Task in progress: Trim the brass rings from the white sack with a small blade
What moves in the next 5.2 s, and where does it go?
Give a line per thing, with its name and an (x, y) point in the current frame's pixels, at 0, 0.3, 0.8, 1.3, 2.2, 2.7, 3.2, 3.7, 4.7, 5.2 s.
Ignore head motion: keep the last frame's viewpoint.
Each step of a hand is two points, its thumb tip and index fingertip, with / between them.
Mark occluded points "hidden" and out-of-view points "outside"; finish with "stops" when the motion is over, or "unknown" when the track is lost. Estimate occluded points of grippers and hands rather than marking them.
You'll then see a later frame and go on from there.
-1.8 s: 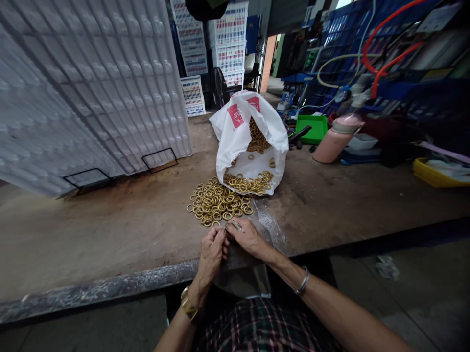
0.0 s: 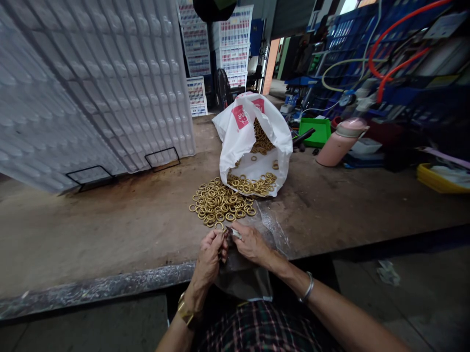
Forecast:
small bunch of brass rings: (223, 238) (224, 241) (217, 253) (216, 251) (223, 244) (223, 243) (223, 243) (222, 244) (222, 245) (217, 254)
right hand: (235, 234)/(230, 236) (239, 238)/(232, 233) (224, 231)/(222, 239) (225, 229)/(224, 235) (225, 229)/(232, 240) (226, 230)/(232, 240) (228, 229)/(230, 238) (225, 228)/(229, 237) stops

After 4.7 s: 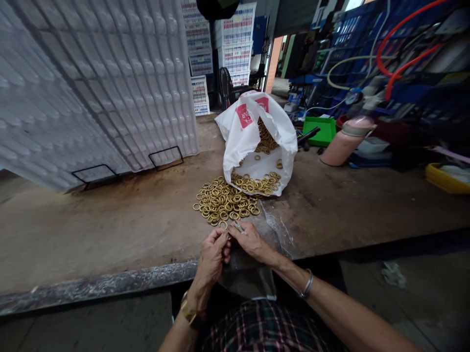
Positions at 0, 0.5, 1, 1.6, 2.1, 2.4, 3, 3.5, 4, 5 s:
small blade with white handle: (238, 228) (237, 227) (234, 232) (231, 237) (237, 225) (235, 231) (234, 229) (236, 230) (227, 222) (237, 232)
small bunch of brass rings: (226, 243) (222, 252) (219, 251) (222, 250) (223, 251) (221, 254) (222, 254) (221, 253) (208, 252) (215, 252)
brass ring: (223, 225) (223, 225) (223, 225) (223, 225) (223, 225) (223, 225) (223, 225) (223, 225) (225, 229) (227, 237)
left hand: (228, 231)/(228, 235) (227, 233)/(225, 237) (222, 232)/(220, 236) (222, 234)/(221, 237) (224, 237)/(222, 243) (223, 238)/(221, 242) (223, 238)/(222, 243) (222, 237)/(223, 239) (207, 235)/(210, 240) (221, 238)/(218, 232)

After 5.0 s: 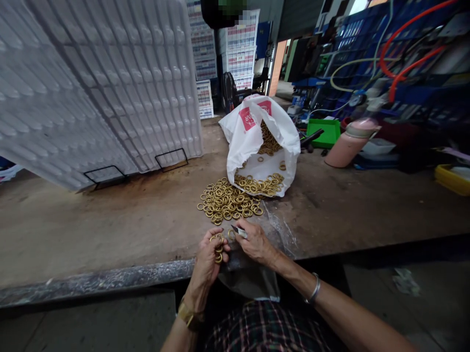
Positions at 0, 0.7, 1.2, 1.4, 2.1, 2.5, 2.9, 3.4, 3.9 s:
small bunch of brass rings: (218, 250) (228, 248) (228, 247) (228, 247) hidden hidden hidden hidden hidden
left hand: (224, 237)/(221, 231) (230, 232)/(230, 240) (231, 232)/(231, 242) (231, 232)/(230, 244) (235, 234)/(233, 242) (234, 235)/(233, 244) (229, 236)/(230, 243) stops
right hand: (236, 234)/(234, 233) (237, 235)/(235, 236) (231, 233)/(239, 241) (232, 232)/(239, 241) (236, 233)/(240, 241) (235, 234)/(237, 243) (232, 232)/(236, 241) (231, 232)/(233, 241) (233, 232)/(232, 239)

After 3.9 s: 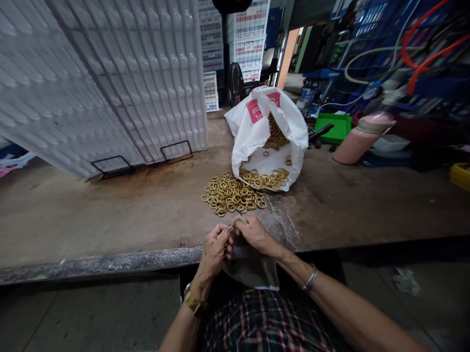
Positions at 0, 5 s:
right hand: (236, 222)/(235, 229) (261, 230)/(251, 223)

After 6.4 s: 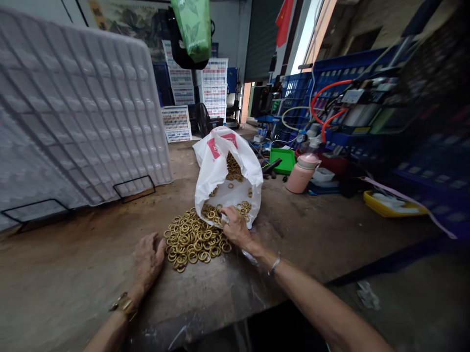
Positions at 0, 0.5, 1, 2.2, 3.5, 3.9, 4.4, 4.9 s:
small blade with white handle: (224, 217) (237, 201) (224, 215) hidden (222, 244) (244, 226) (239, 206) (234, 193)
loose heap of brass rings: (228, 212) (227, 217) (218, 221) (216, 235) (212, 257) (218, 254) stops
right hand: (227, 222)/(218, 214) (236, 205)/(233, 205) (221, 215)/(218, 212) (207, 212)/(201, 213) (226, 248)/(213, 240) (246, 229)/(238, 222) (240, 209)/(235, 205) (233, 194)/(230, 193)

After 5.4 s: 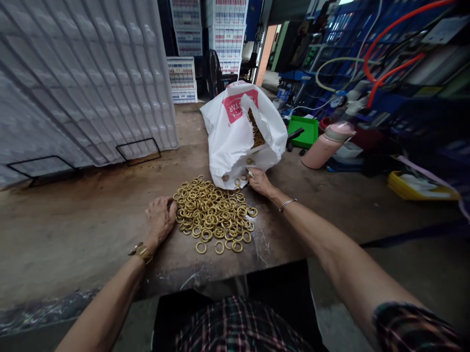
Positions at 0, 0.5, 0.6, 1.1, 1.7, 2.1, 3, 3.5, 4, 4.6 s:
small blade with white handle: (250, 174) (260, 238) (255, 250) (244, 245) (242, 252) (237, 251) (235, 254) (231, 254) stops
brass ring: (219, 247) (219, 247) (219, 247) (219, 247) (219, 247) (219, 247) (223, 253) (218, 255) (217, 259) (216, 259)
left hand: (175, 203)/(174, 201) (168, 205)/(168, 200) (165, 209)/(166, 204) (194, 261)/(196, 254) (208, 263)/(212, 259) (212, 262)/(216, 257) (221, 258)/(220, 254) (219, 264)/(223, 264) (218, 262)/(218, 269) (215, 262)/(216, 269)
right hand: (249, 177)/(244, 176) (260, 240)/(249, 230) (255, 248)/(245, 241) (245, 248)/(240, 244) (238, 251)/(237, 247) (239, 252)/(233, 249) (233, 255)/(227, 252) (218, 252)/(219, 260) (218, 252)/(219, 262) (217, 249)/(216, 259)

